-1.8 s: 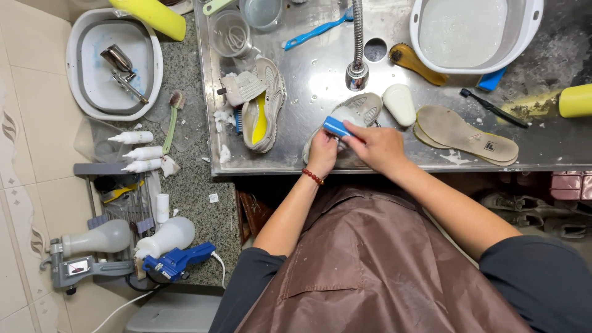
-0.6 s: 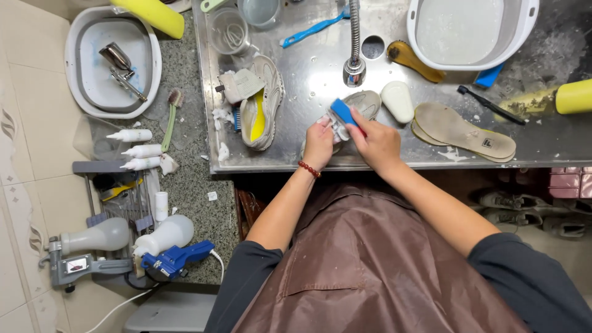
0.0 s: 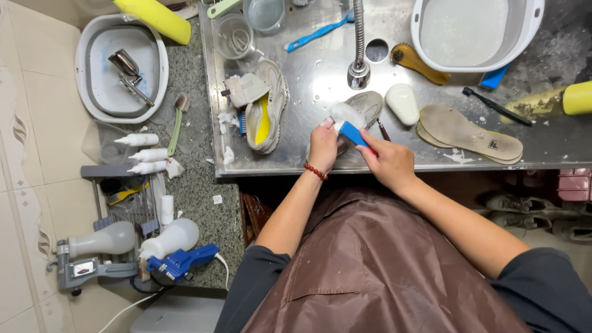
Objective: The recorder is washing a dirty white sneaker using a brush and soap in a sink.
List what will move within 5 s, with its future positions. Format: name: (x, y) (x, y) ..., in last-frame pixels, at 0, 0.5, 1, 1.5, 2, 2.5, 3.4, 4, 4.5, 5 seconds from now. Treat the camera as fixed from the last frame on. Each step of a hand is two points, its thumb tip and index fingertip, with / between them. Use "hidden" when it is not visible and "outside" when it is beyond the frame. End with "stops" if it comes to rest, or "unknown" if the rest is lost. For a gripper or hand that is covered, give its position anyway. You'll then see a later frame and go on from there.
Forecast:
blue and red scrub brush: (356, 137) (344, 108) (380, 122) (362, 118) (362, 122) (363, 124) (377, 101) (372, 114) (345, 126) (331, 128)
left hand: (337, 119)/(346, 115) (336, 129)/(344, 121) (326, 122)/(332, 113) (334, 128)/(339, 121) (335, 127)/(338, 125) (334, 128)/(338, 123) (340, 130)/(344, 123) (342, 128)/(342, 121) (338, 131)/(338, 116) (341, 134)/(343, 121)
right hand: (356, 139)/(359, 121) (349, 130)/(352, 113) (387, 124)/(392, 114) (358, 117)/(376, 117) (361, 117)/(380, 115) (364, 119)/(383, 118) (356, 123)/(368, 127) (357, 137)/(362, 132) (352, 133)/(351, 117) (347, 129)/(346, 112)

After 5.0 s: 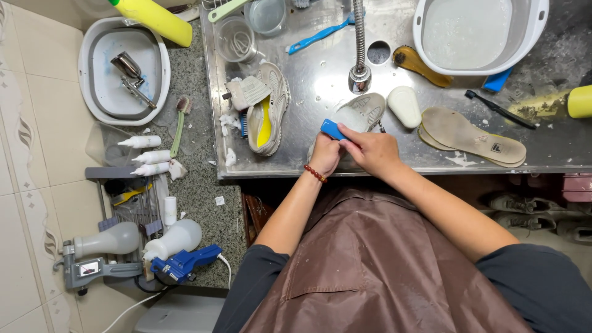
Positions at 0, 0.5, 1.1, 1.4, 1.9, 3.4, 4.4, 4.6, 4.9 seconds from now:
blue and red scrub brush: (336, 131) (351, 128) (354, 131) (368, 120) (367, 130) (402, 181) stops
wooden-handled shoe brush: (422, 67) (422, 67) (422, 67) (422, 67) (422, 67) (420, 68) (472, 35) (458, 38) (480, 11)
left hand: (346, 137)/(348, 124) (344, 139)/(346, 122) (344, 141)/(348, 121) (343, 140)/(349, 124) (333, 136)/(345, 121) (324, 125)/(339, 114) stops
right hand: (352, 132)/(351, 116) (360, 130)/(361, 113) (358, 131)/(358, 115) (356, 136)/(354, 122) (358, 141)/(357, 128) (423, 89)/(425, 71) (473, 36)/(482, 27) (465, 45)/(467, 25) (481, 32)/(485, 8)

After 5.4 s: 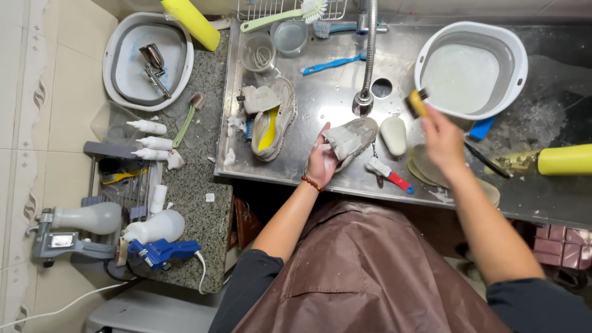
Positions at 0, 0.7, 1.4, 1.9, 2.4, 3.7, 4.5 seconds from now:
wooden-handled shoe brush: (420, 106) (350, 152) (362, 143) (370, 145) (366, 141) (371, 149) (363, 148)
left hand: (327, 145)/(328, 123) (334, 139)/(342, 141) (337, 150)/(342, 141) (340, 149)/(346, 143) (344, 152)/(348, 147) (344, 151)/(349, 146) (344, 147)/(348, 141)
right hand: (427, 116)/(433, 101) (355, 164)/(356, 147) (363, 158)/(366, 142) (377, 153)/(379, 140) (371, 137)/(379, 147) (372, 141)/(379, 154) (370, 141)/(378, 156)

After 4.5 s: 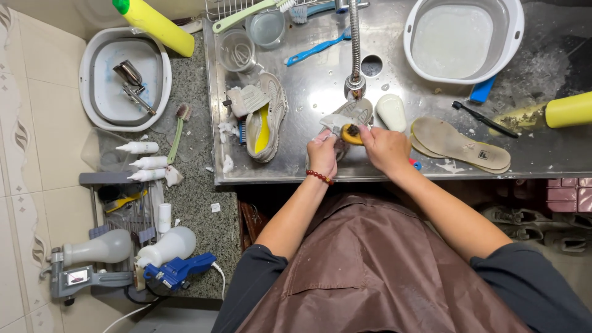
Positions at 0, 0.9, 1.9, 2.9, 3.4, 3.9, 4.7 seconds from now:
dirty white sneaker: (344, 125) (344, 124) (345, 126) (340, 126) (347, 128) (348, 136) (353, 132)
wooden-handled shoe brush: (356, 135) (360, 143) (360, 138) (348, 137) (335, 129) (349, 127) (341, 139)
left hand: (337, 136)/(341, 128) (334, 139)/(337, 134) (339, 138)/(340, 132) (335, 144)/(333, 126) (338, 150)/(339, 134) (340, 149)/(344, 136) (338, 138)/(341, 134)
right hand: (363, 126)/(374, 140) (361, 137)/(379, 147) (361, 150)/(363, 128) (351, 149)/(351, 131) (345, 142)/(343, 121) (350, 144)/(349, 123) (343, 153)/(340, 132)

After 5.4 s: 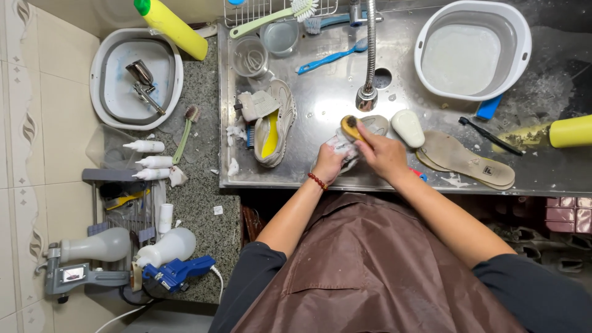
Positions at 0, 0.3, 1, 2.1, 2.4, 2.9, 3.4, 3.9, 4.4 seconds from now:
wooden-handled shoe brush: (353, 130) (353, 130) (352, 138) (348, 137) (352, 140) (346, 131) (359, 124) (369, 128) (360, 144)
left hand: (349, 153)/(350, 138) (348, 153)/(349, 138) (349, 146)/(351, 140) (348, 143)/(352, 136) (348, 143)/(349, 135) (348, 146)/(351, 134) (347, 144)/(349, 133) (349, 146)/(353, 129) (338, 139)/(341, 127)
right hand: (358, 146)/(359, 127) (357, 148)/(359, 128) (356, 150)/(355, 130) (352, 149)/(352, 129) (355, 154)/(353, 135) (355, 144)/(355, 124) (362, 139)/(364, 122) (373, 136)/(375, 119) (362, 160)/(362, 140)

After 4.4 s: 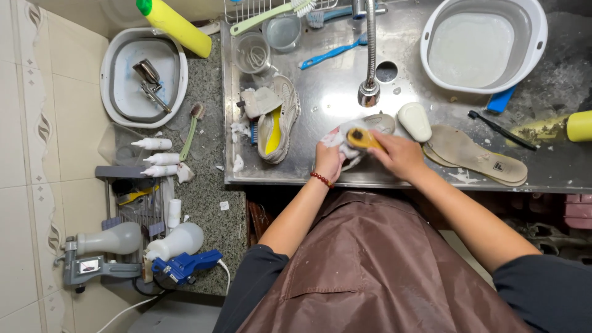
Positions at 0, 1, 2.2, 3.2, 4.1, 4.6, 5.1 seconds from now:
blue and red scrub brush: (421, 166) (421, 166) (421, 166) (421, 166) (421, 166) (408, 157) (385, 115)
wooden-handled shoe brush: (364, 140) (350, 141) (368, 133) (425, 151) (456, 124) (474, 126) (474, 126)
left hand: (342, 135)/(345, 123) (347, 138)/(351, 131) (354, 144)/(356, 128) (342, 125)/(344, 125) (346, 138)/(350, 127) (342, 133)/(344, 122) (351, 138)/(355, 125)
right hand: (367, 156)/(366, 136) (358, 152)/(363, 132) (370, 146)/(378, 128) (415, 167)/(420, 156) (446, 136)/(457, 121) (400, 168)/(403, 151) (378, 136)/(380, 117)

